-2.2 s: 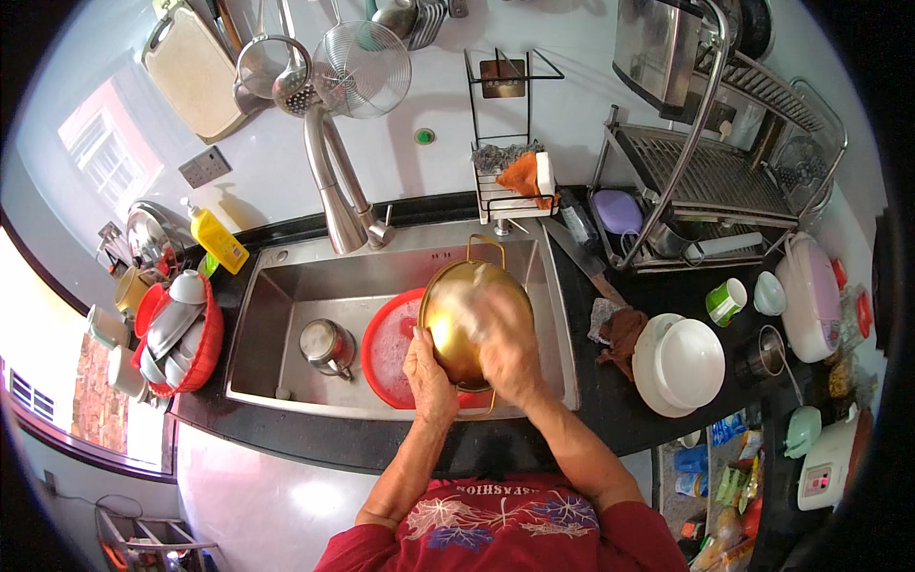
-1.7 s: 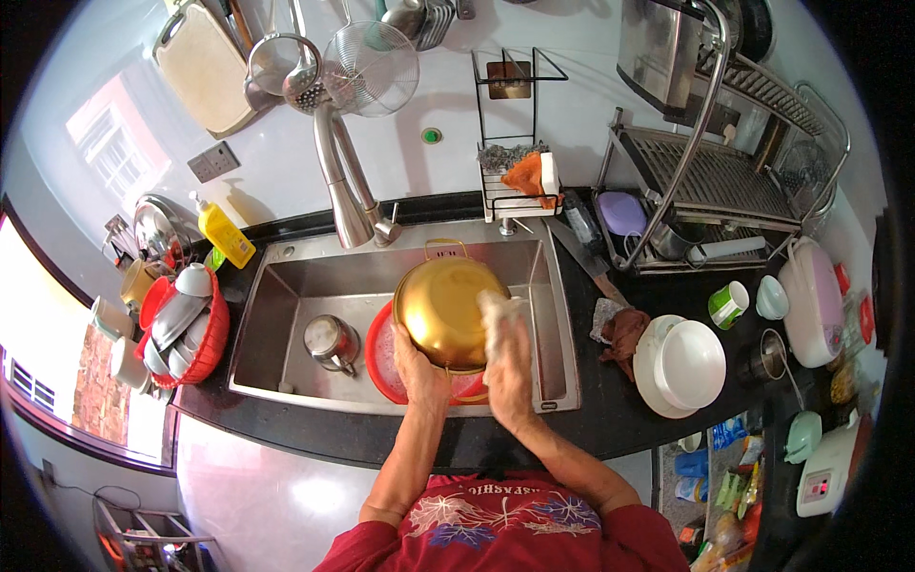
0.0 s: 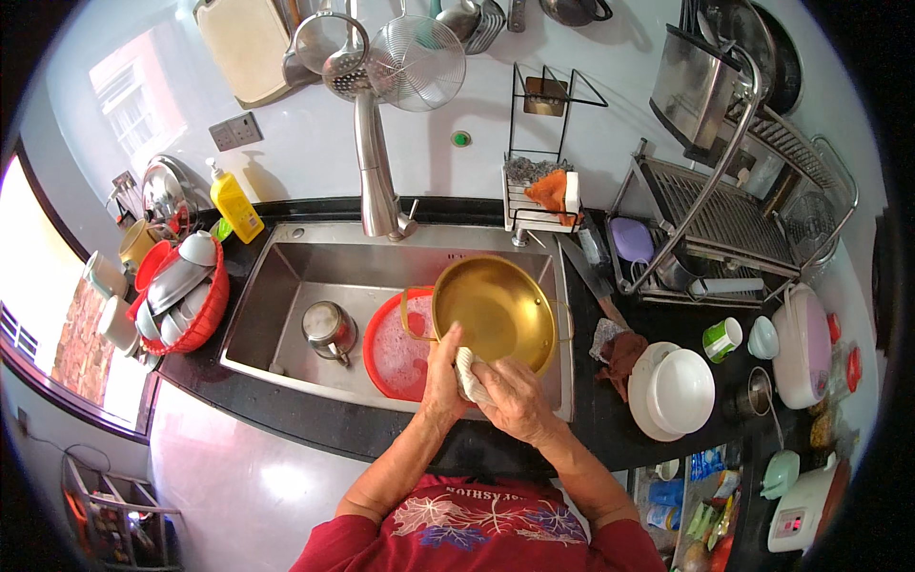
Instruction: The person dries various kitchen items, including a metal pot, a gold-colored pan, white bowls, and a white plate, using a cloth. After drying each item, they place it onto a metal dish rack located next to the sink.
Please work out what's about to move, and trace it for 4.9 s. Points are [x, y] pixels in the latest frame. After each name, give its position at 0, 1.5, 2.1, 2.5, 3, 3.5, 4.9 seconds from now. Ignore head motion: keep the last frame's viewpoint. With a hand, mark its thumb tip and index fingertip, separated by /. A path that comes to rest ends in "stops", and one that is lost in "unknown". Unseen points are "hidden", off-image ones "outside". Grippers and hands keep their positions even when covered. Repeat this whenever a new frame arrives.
gold two-handled pan: [495, 317] [492, 333] [501, 331] [490, 334] [518, 348] [485, 334] [654, 375]
off-white dish cloth: [469, 375] [493, 295] [456, 265] [526, 304] [494, 296] [503, 371] hidden
left hand: [461, 327]/[465, 313] [446, 334]/[456, 317] [457, 337]/[458, 310] [457, 342]/[453, 307] [446, 327]/[473, 315] [442, 342]/[445, 316] [606, 344]/[616, 338]
right hand: [480, 389]/[478, 365] [490, 312]/[492, 291] [466, 291]/[467, 277] [522, 322]/[530, 304] [490, 305]/[498, 292] [503, 387]/[501, 372] [697, 435]/[696, 430]

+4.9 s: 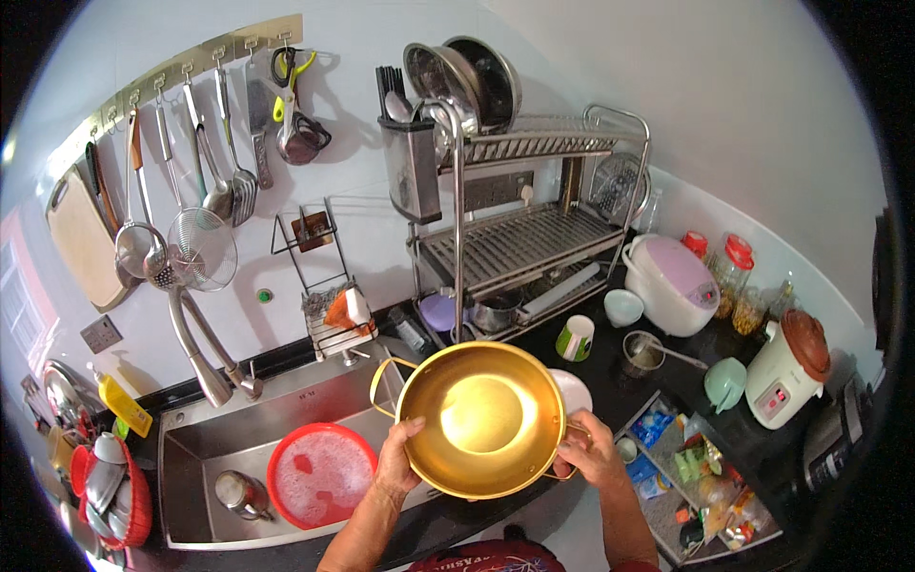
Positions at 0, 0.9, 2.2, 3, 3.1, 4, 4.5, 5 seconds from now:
gold two-handled pan: [482, 419] [595, 67] [503, 115] hidden hidden hidden hidden hidden
off-white dish cloth: hidden [502, 464] [502, 464] [502, 464] [502, 464] [502, 464] [480, 461] [465, 453]
large white bowl: [575, 392] [575, 392] [575, 392] [542, 411] [543, 411] [512, 394] [378, 456] [392, 451]
left hand: [419, 418]/[439, 405] [447, 380]/[464, 365] [409, 430]/[422, 421] [517, 435]/[498, 432] [513, 434]/[495, 432] [474, 415]/[460, 400] [380, 479]/[377, 469] [397, 469]/[408, 460]
right hand: [559, 440]/[558, 436] [626, 88]/[622, 96] [512, 92]/[522, 93] [560, 397]/[568, 392] [557, 400]/[565, 392] [537, 370]/[556, 374] [490, 482]/[481, 462] [466, 470]/[475, 451]

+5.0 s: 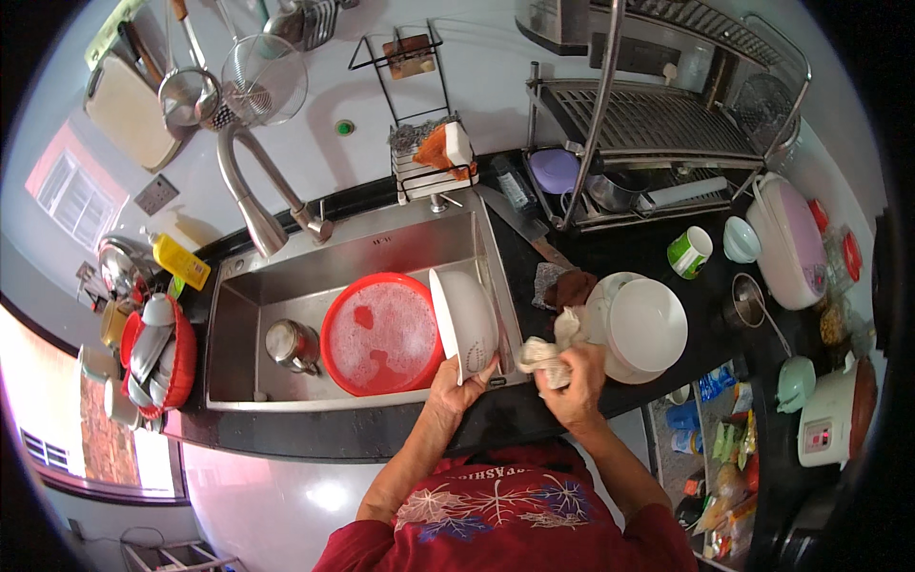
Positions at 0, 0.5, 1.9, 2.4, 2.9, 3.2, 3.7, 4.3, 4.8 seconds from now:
off-white dish cloth: [549, 353] [482, 315] [459, 334] [503, 304] [532, 317] [512, 311] [478, 300] [436, 286] [434, 293]
large white bowl: [465, 325] [479, 337] [479, 384] [453, 331] [457, 306] [457, 321] [445, 299] [454, 319] [438, 316]
left hand: [465, 345]/[479, 337] [465, 350]/[487, 346] [466, 372]/[477, 360] [446, 352]/[451, 335] [440, 339]/[423, 316] [393, 310]/[422, 279] [398, 307]/[411, 288] [398, 323]/[412, 306] [383, 318]/[396, 296]
right hand: [541, 369]/[560, 352] [467, 272]/[464, 259] [474, 318]/[480, 309] [501, 325]/[501, 311] [502, 323]/[521, 292] [511, 313]/[510, 284] [518, 310]/[493, 300] [440, 309]/[428, 280] [450, 312]/[436, 286]

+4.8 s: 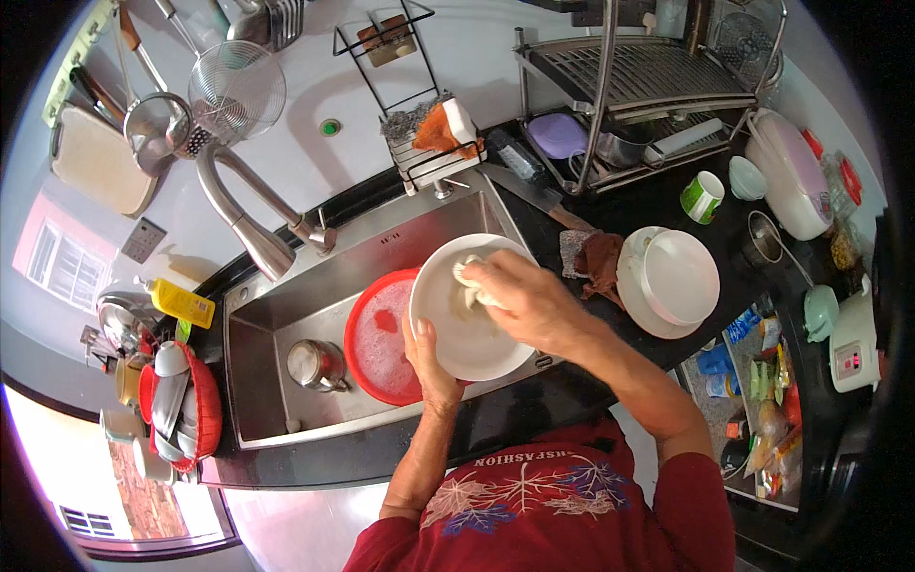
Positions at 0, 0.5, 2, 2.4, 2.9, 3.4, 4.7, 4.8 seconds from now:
off-white dish cloth: [475, 283] [497, 375] [445, 328] [475, 266] [533, 344] [588, 353] [617, 335] [617, 335]
large white bowl: [476, 307] [493, 313] [498, 319] [478, 325] [450, 308] [512, 305] hidden hidden
left hand: [417, 320]/[424, 294] [433, 327]/[438, 302] [422, 334]/[442, 310] [425, 334]/[429, 304] [408, 327]/[403, 304] [465, 326]/[480, 301] [655, 217]/[652, 212] [632, 228]/[628, 223]
right hand: [491, 301]/[473, 275] [499, 371]/[479, 367] [451, 351]/[443, 324] [491, 321]/[487, 305] [548, 368]/[545, 356] [586, 365]/[588, 313] unknown

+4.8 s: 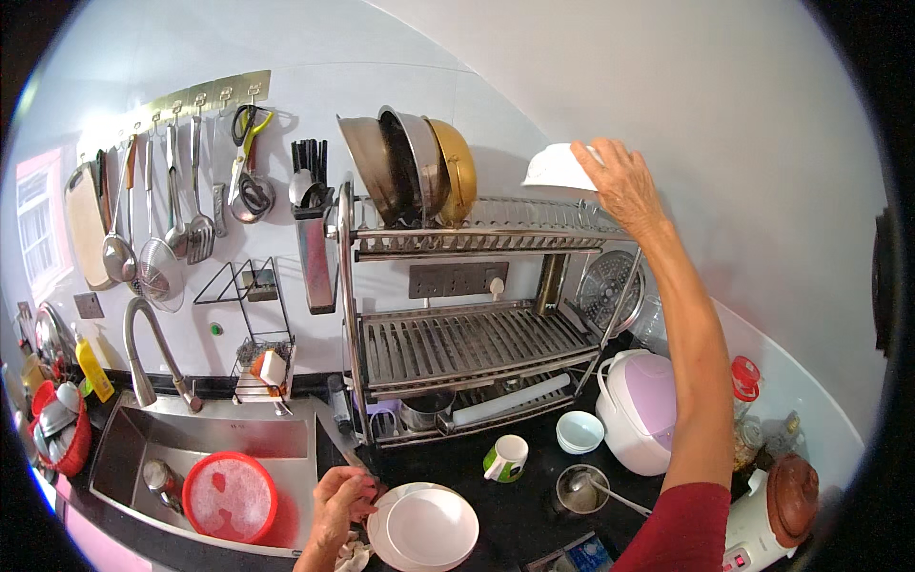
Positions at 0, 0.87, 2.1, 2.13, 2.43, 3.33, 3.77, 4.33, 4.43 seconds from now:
off-white dish cloth: [353, 555] [353, 555] [353, 555] [353, 555] [353, 555] [331, 550] [354, 539] [280, 512] [278, 503]
large white bowl: [563, 169] [585, 212] stops
white bowl with green pattern: [432, 526] [432, 526] [432, 526] [432, 526] [438, 524] [267, 497] [258, 489] [264, 496] [267, 499]
left hand: [356, 477]/[362, 473] [332, 477]/[335, 479] [348, 540]/[345, 535] [349, 541]/[346, 536] [356, 546]/[354, 539] [240, 506]/[248, 494] [228, 493]/[238, 485] [239, 497]/[241, 485] [242, 499]/[244, 487]
right hand: [604, 168]/[578, 146] [607, 203]/[584, 191] [478, 499]/[491, 491] [476, 508]/[491, 500] [477, 521]/[485, 522] [325, 539]/[327, 515] [348, 544]/[347, 523] [270, 514]/[268, 496] [270, 507]/[270, 488]

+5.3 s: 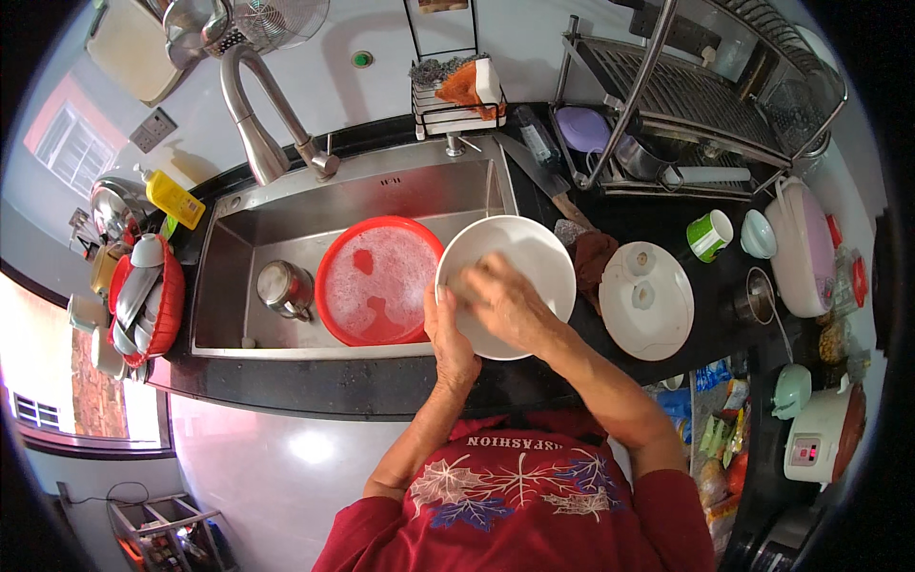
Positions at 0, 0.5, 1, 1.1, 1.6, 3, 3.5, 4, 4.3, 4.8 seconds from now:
off-white dish cloth: [469, 287] [463, 318] [475, 313] [465, 284] [528, 258] [537, 298] [513, 324] [485, 237] [564, 245] [560, 235]
white bowl with green pattern: [506, 286] [489, 278] [489, 274] [492, 275] [469, 266] [496, 279] [488, 270] [512, 295] [486, 273] [490, 266]
left hand: [439, 289]/[449, 272] [413, 287]/[439, 270] [425, 277]/[437, 263] [428, 277]/[439, 263] [428, 274]/[414, 251] [463, 265]/[454, 244] [455, 264]/[442, 241] [463, 268]/[465, 248] [444, 265]/[440, 243] [454, 285]/[456, 268]
right hand: [481, 308]/[471, 288] [474, 322]/[468, 313] [486, 314]/[476, 302] [481, 300]/[473, 287] [525, 287]/[508, 274] [542, 294]/[522, 285] [522, 327]/[505, 312] [498, 253]/[483, 240] [554, 261]/[561, 232] [565, 230]/[564, 208]

